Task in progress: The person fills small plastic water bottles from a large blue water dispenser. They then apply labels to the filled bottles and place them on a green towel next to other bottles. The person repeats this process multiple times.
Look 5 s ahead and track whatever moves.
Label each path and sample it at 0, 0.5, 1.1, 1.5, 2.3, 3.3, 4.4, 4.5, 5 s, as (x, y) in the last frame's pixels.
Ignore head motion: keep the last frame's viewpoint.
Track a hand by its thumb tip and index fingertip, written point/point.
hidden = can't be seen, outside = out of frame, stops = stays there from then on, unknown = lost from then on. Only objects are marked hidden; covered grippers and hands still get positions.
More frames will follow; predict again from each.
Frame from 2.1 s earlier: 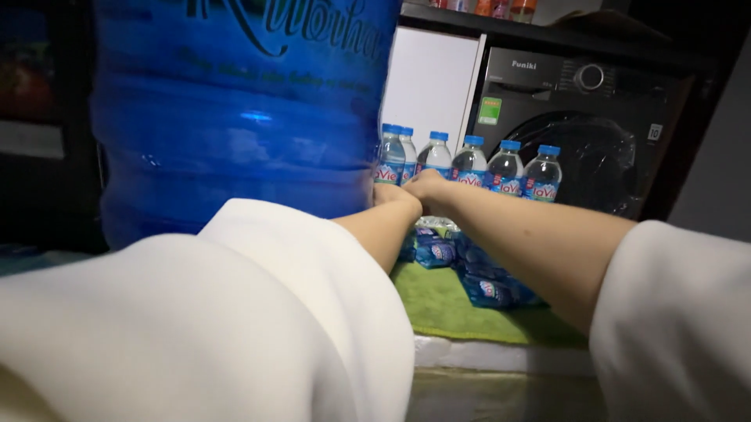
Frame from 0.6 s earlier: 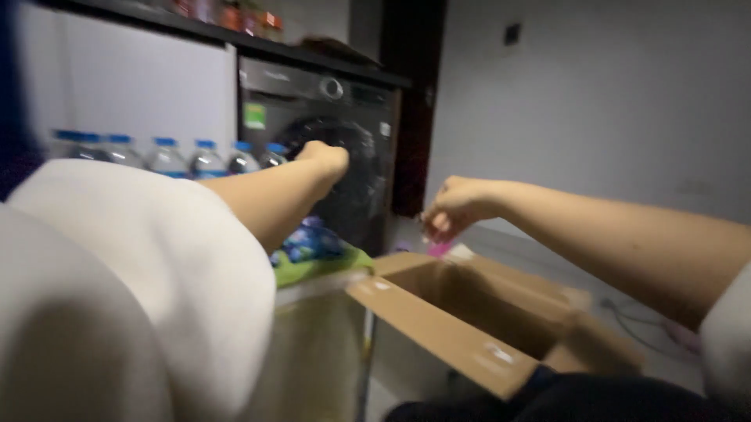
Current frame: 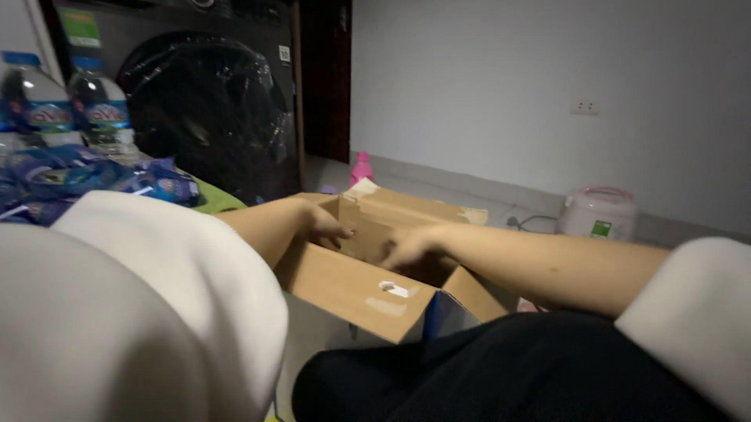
clear unlabeled plastic bottle: hidden (358, 228) outside outside outside outside hidden hidden hidden
left hand: (353, 226)/(339, 237) (307, 181)/(315, 194) outside outside outside outside unknown
right hand: (379, 275)/(386, 265) (365, 170)/(374, 168) outside unknown

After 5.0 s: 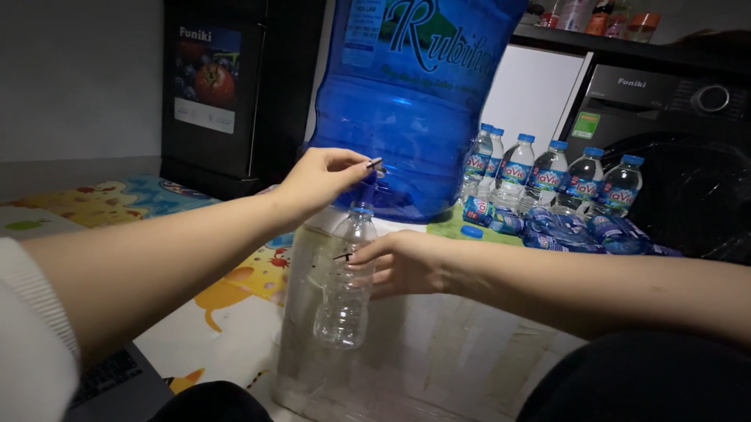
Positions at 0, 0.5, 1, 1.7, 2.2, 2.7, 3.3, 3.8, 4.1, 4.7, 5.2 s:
left hand: (369, 169)/(376, 164) (379, 172)/(375, 171) (383, 167)/(376, 169) (386, 166)/(376, 169) (388, 166)/(377, 168) (388, 167)/(376, 168) (389, 165)/(375, 167) (387, 165)/(373, 167) (387, 165)/(372, 168) (390, 167)/(373, 169) (382, 169)/(365, 169)
right hand: (347, 262)/(350, 259) (350, 255)/(354, 255) (348, 250)/(352, 253) (350, 248)/(353, 251) (351, 248)/(352, 250) (350, 246)/(353, 250) (339, 246)/(356, 245) (346, 246)/(380, 207) (348, 246)/(376, 213) stops

